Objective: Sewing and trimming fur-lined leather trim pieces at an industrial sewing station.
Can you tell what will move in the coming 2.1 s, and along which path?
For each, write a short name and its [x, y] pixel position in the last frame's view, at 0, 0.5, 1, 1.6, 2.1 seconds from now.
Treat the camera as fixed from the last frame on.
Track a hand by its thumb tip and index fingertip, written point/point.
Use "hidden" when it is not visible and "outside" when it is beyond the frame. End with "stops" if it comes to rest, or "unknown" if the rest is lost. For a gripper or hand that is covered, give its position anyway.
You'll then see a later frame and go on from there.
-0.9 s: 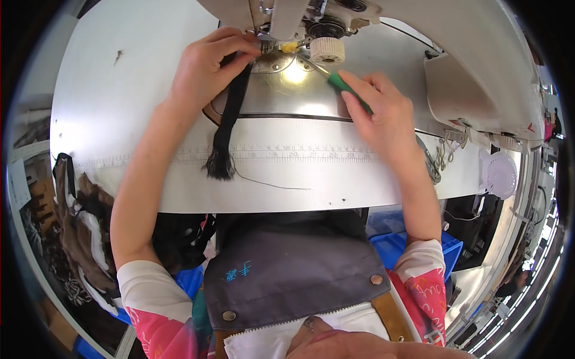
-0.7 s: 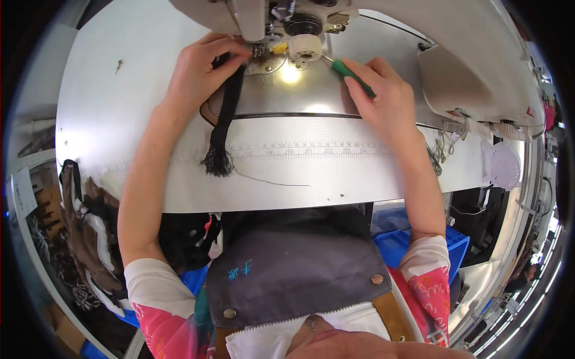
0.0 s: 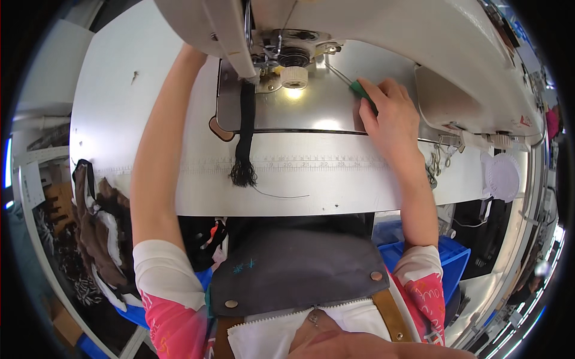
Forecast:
fur trim strip with black fabric tail: [247, 112] [187, 111] [152, 303] hidden hidden
green-handled screwdriver: [358, 88] [369, 92] stops
left hand: [234, 32]/[236, 25] [124, 84]/[127, 71] [80, 299]/[84, 297] [129, 303]/[122, 300] outside
right hand: [368, 101]/[364, 85] [296, 160]/[295, 115] [235, 289]/[245, 284] [257, 336]/[243, 335] outside

